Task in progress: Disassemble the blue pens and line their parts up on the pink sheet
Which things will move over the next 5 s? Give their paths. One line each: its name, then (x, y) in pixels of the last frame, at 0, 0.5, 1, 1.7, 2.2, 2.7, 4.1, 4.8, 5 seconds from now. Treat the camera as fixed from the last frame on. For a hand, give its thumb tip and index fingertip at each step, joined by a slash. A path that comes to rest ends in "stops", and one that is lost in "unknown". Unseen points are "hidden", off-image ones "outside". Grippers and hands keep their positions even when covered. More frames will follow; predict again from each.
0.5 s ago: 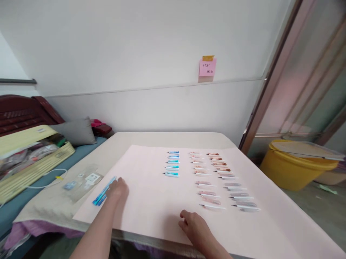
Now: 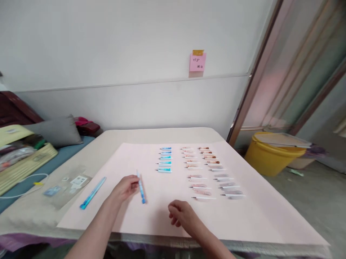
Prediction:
blue pen barrel: (141, 189) (173, 200) (171, 201) (171, 200) (173, 197) (175, 201) (196, 190) stops
thin pen refill: hidden hidden hidden hidden hidden (169, 196) (179, 192) stops
left hand: (140, 180)/(138, 181) (170, 192)/(171, 189) (168, 189)/(167, 191) (167, 188)/(165, 190) (166, 188)/(166, 187) (160, 184)/(158, 187) (157, 186)/(156, 186) (158, 187)/(157, 187) (159, 188)/(159, 188)
right hand: (172, 207)/(169, 212) (174, 198)/(174, 207) (172, 202)/(175, 212) (174, 201)/(176, 210) (175, 200)/(175, 209) (176, 201)/(176, 209) (192, 193)/(195, 196) (190, 195)/(193, 196) (190, 195)/(192, 196)

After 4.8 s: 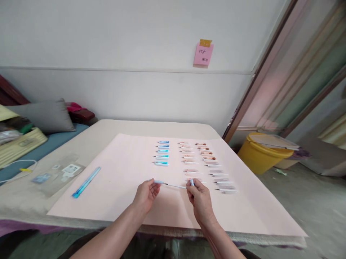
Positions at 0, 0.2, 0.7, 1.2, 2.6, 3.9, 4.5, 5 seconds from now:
blue pen barrel: (192, 183) (191, 184) (187, 193) (191, 189) (177, 194) (174, 199) (167, 191) (173, 184)
pale blue pen grip section: (158, 182) (159, 183) (160, 187) (167, 188) (168, 195) (173, 204) (166, 194) (172, 186)
thin pen refill: (175, 186) (175, 186) (172, 190) (175, 185) (163, 183) (168, 192) (162, 187) (169, 180)
left hand: (155, 179)/(154, 180) (156, 180)/(155, 180) (159, 183)/(159, 184) (163, 182)/(163, 183) (167, 188)/(167, 188) (173, 195)/(173, 194) (168, 189)/(167, 188) (163, 179)/(164, 182)
right hand: (188, 188)/(190, 190) (187, 188)/(189, 189) (182, 191)/(182, 194) (186, 186)/(186, 190) (175, 197)/(174, 199) (177, 189)/(173, 197) (170, 193)/(168, 189) (176, 188)/(175, 183)

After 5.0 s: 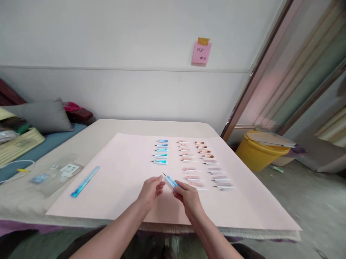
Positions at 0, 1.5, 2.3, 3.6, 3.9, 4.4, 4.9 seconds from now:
blue pen barrel: (172, 182) (179, 177) (201, 164) (171, 182) (169, 183) (168, 184) (167, 185)
pale blue pen grip section: (170, 184) (177, 179) (199, 165) (170, 183) (168, 184) (167, 185) (166, 186)
thin pen refill: (168, 178) (175, 173) (198, 160) (167, 178) (166, 180) (164, 182) (164, 183)
left hand: (162, 177)/(163, 180) (173, 179)/(175, 179) (199, 206)/(203, 205) (155, 176)/(156, 177) (159, 174)/(159, 175) (159, 177)/(162, 177) (159, 180)/(165, 181)
right hand: (174, 186)/(174, 181) (182, 182)/(182, 177) (206, 171)/(206, 167) (176, 185)/(174, 182) (173, 186)/(172, 183) (172, 187)/(170, 184) (171, 188)/(169, 184)

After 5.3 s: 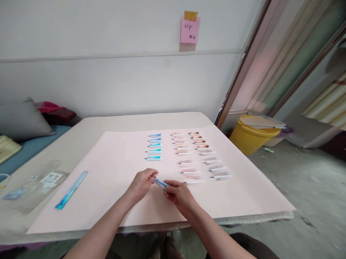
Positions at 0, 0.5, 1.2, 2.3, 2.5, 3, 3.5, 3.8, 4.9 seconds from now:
blue pen barrel: (161, 183) (168, 176) (164, 179) (133, 170) (133, 171) (146, 175) (152, 175) (153, 178) (155, 164)
pale blue pen grip section: (160, 185) (167, 177) (163, 182) (133, 172) (134, 173) (146, 177) (151, 178) (153, 180) (155, 167)
thin pen refill: (158, 181) (165, 171) (160, 176) (127, 169) (128, 170) (140, 174) (146, 174) (148, 176) (152, 166)
left hand: (153, 176)/(159, 174) (152, 189)/(157, 192) (161, 178)/(160, 178) (138, 164)/(137, 164) (139, 165)/(137, 165) (146, 168)/(145, 168) (149, 170)/(147, 170) (151, 172)/(149, 171) (152, 162)/(148, 162)
right hand: (165, 186)/(163, 182) (172, 179)/(172, 175) (168, 182)/(166, 178) (161, 176)/(158, 177) (161, 176)/(159, 178) (166, 180)/(166, 184) (165, 180)/(164, 183) (164, 182)/(164, 184) (169, 174)/(169, 171)

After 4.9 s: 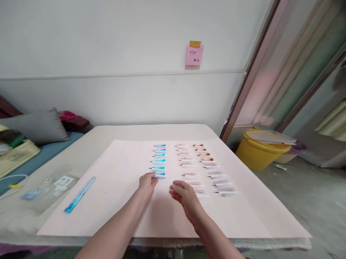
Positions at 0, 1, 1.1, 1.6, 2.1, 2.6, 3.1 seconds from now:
right hand: (173, 185)/(173, 182) (186, 177)/(185, 175) (186, 177)/(186, 175) (184, 179)/(184, 176) (186, 178)/(184, 176) (184, 179)/(183, 176) (183, 179)/(183, 177)

